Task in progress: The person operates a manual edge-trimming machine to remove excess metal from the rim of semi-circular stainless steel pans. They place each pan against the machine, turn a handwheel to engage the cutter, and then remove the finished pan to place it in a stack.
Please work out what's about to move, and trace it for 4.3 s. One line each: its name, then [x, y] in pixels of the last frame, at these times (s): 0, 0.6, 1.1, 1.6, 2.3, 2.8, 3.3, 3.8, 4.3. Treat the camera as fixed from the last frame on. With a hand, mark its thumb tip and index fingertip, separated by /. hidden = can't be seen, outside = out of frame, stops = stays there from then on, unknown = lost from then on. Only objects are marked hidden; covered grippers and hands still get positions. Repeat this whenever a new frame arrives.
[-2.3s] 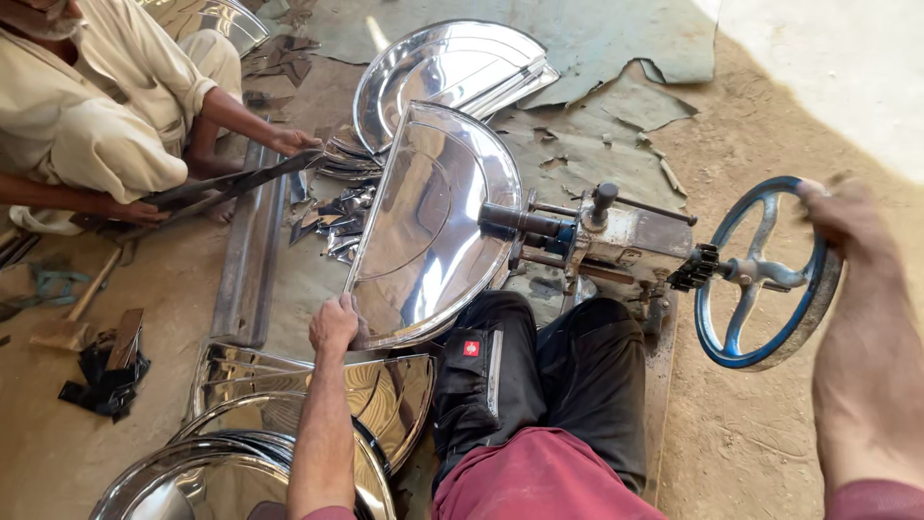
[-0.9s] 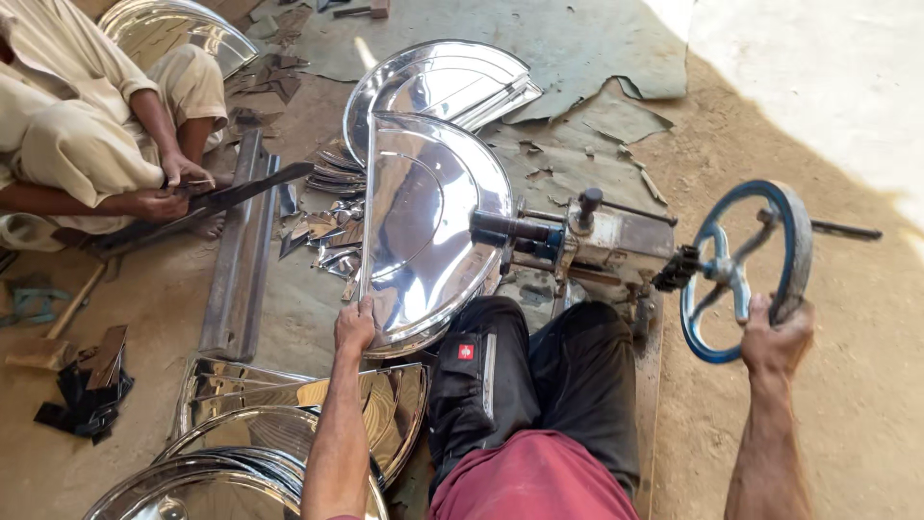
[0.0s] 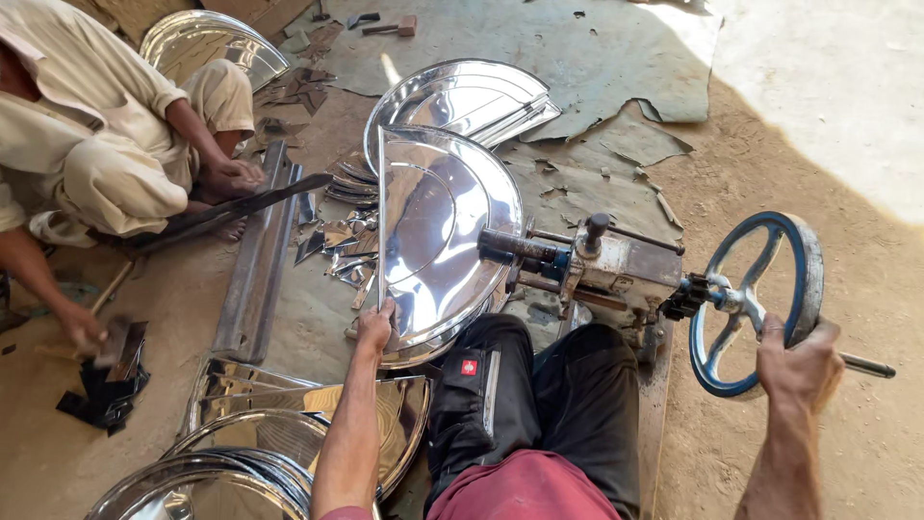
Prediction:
semi-circular steel pan: [443, 238] [440, 239] [442, 233] [442, 229] [440, 223] [440, 220] [438, 215] [426, 210] [429, 205]
left hand: [394, 291]/[400, 309] [397, 291]/[408, 306] [410, 288]/[419, 298] [419, 281]/[426, 292] [426, 273]/[439, 295] [436, 271]/[443, 289] [430, 256]/[440, 277] [426, 248]/[432, 265] [412, 228]/[417, 249]
right hand: [772, 316]/[810, 326] [779, 224]/[780, 254] [807, 247]/[867, 244] [788, 287]/[793, 303] [786, 240]/[793, 254] [789, 293]/[839, 298] [795, 264]/[806, 271] [798, 243]/[844, 241] [798, 260]/[831, 252]

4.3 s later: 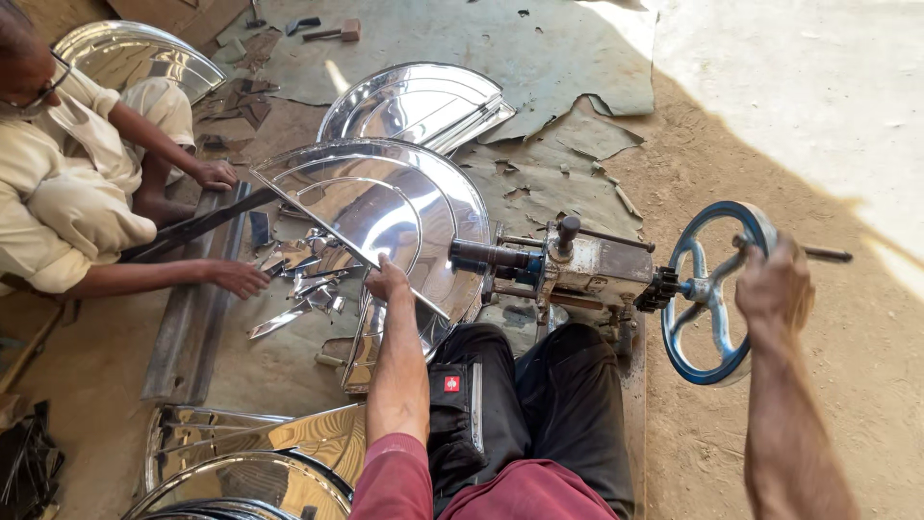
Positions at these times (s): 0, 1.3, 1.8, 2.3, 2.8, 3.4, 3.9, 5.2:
semi-circular steel pan: [390, 217] [379, 219] [377, 212] [363, 212] [370, 216] [340, 238] [344, 297] [438, 216]
metal clamp screw lever: [611, 237] [611, 237] [611, 237] [611, 237] [540, 203] hidden hidden hidden
left hand: [375, 243]/[382, 264] [368, 242]/[385, 263] [377, 233]/[385, 252] [403, 243]/[383, 236] [403, 240]/[381, 226] [367, 273]/[349, 259] [328, 333]/[329, 328] outside
right hand: [753, 244]/[781, 234] [778, 276]/[823, 271] [765, 270]/[786, 270] [633, 324]/[660, 309] [531, 220]/[539, 200] [514, 253]/[530, 190] [538, 281]/[542, 231] unknown

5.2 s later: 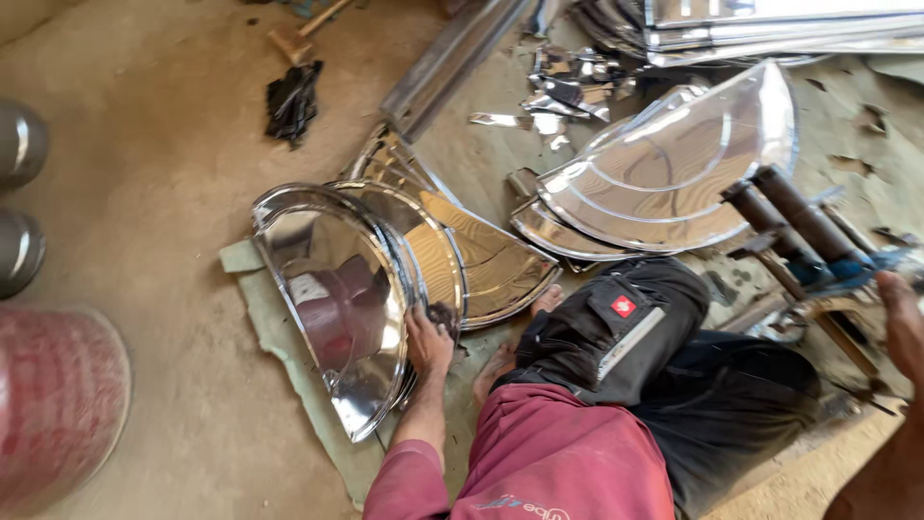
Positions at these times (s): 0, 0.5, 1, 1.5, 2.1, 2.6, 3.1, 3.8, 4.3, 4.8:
semi-circular steel pan: [335, 303] [331, 305] [324, 250] [541, 228] [546, 184] [594, 143] [601, 135] [599, 138] [602, 145] [594, 150]
left hand: [445, 319]/[417, 295] [405, 313]/[389, 298] [356, 299]/[356, 297] [460, 300]/[456, 301] [462, 220]/[432, 229] [491, 149]/[454, 131] [510, 125]/[484, 80] [509, 131]/[479, 93] [511, 127]/[476, 97] [505, 133]/[470, 109]

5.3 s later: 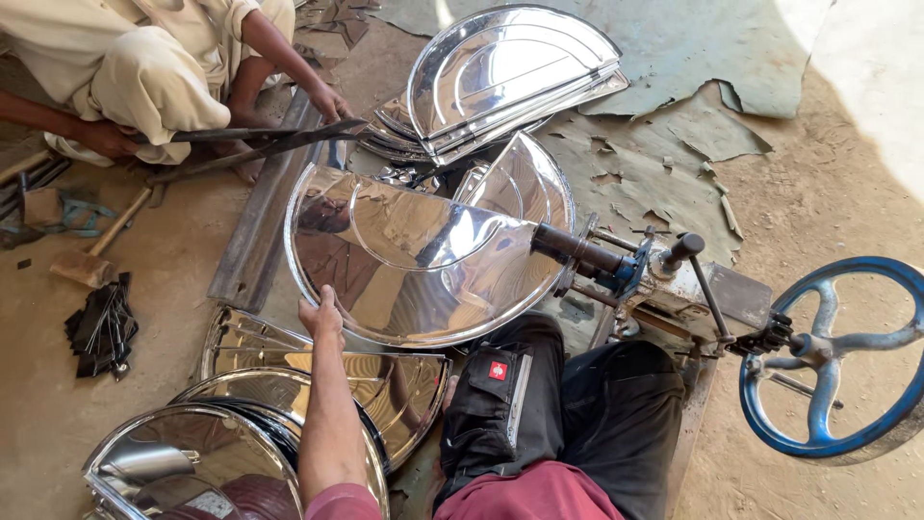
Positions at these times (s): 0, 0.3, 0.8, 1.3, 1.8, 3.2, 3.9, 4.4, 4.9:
blue spoked handwheel: [833, 354] [833, 354] [833, 354] [843, 357] [846, 359] [852, 356] [834, 354] stops
metal clamp screw lever: [709, 293] [709, 293] [709, 293] [709, 293] [709, 293] [715, 276] [733, 260] stops
left hand: [325, 274]/[318, 282] [327, 272]/[320, 280] [308, 270]/[324, 284] [303, 276]/[327, 286] [304, 288]/[328, 295] [306, 280]/[319, 290] [299, 283]/[323, 299] [311, 283]/[326, 299] [302, 281]/[327, 294]
right hand: [645, 492]/[648, 458] [676, 471]/[679, 446] [851, 370]/[861, 366] outside/[909, 322] [878, 402]/[890, 396] [712, 269]/[724, 285] [900, 276]/[894, 310] unknown

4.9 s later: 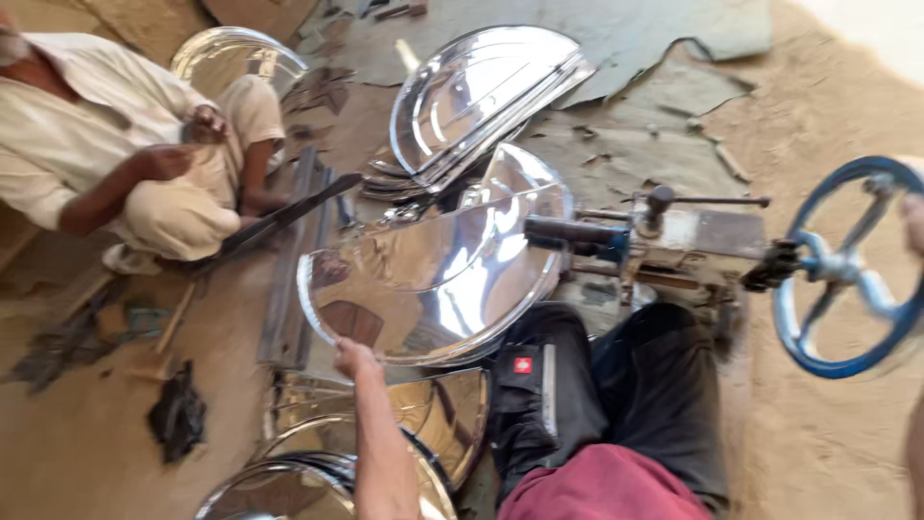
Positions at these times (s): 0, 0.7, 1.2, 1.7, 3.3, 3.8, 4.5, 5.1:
semi-circular steel pan: [436, 282] [443, 284] [442, 282] [448, 275] [462, 269] [463, 267] [471, 258] [474, 259]
left hand: [329, 326]/[355, 334] [333, 340]/[357, 348] [347, 345]/[370, 346] [330, 336]/[358, 343] [367, 347]/[388, 352] [351, 348]/[377, 346] [361, 293]/[341, 297] [375, 303]/[352, 315]
right hand: [886, 211]/[906, 209] [888, 170]/[907, 171] [899, 311]/outside [843, 190]/[869, 192] outside/[906, 208] [908, 259]/[907, 262] [865, 175]/[885, 176] [910, 276]/outside

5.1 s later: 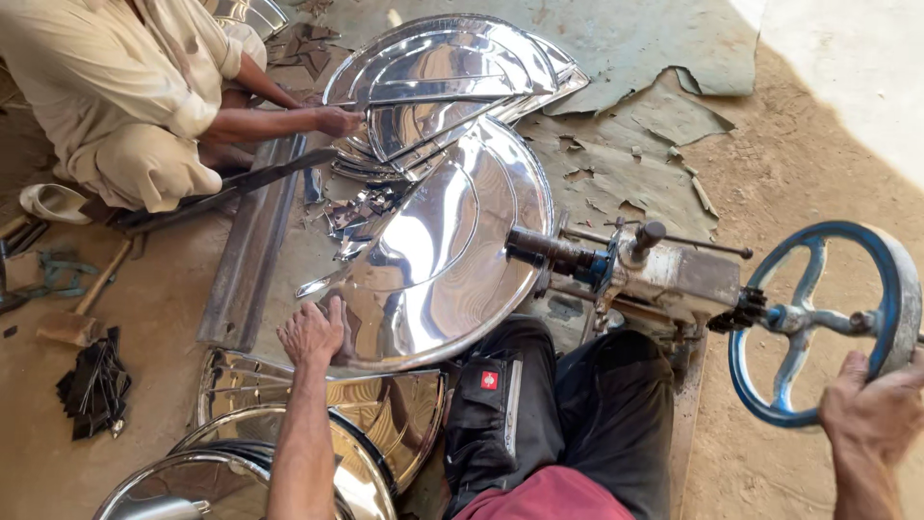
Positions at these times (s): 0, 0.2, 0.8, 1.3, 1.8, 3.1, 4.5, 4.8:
semi-circular steel pan: [450, 260] [451, 259] [455, 252] [454, 250] [459, 241] [467, 236] [464, 225] [464, 225]
left hand: [340, 295]/[313, 303] [343, 297]/[320, 309] [347, 294]/[324, 310] [353, 298]/[327, 308] [370, 307]/[342, 321] [385, 306]/[361, 318] [414, 306]/[381, 316] [424, 307]/[403, 307]
right hand: [860, 343]/[899, 343] [862, 265]/[895, 263] [860, 353]/[886, 353] [847, 234]/[856, 248] [831, 371]/[875, 364] [844, 242]/[850, 247] [857, 309]/[867, 321] [843, 278]/[865, 292]

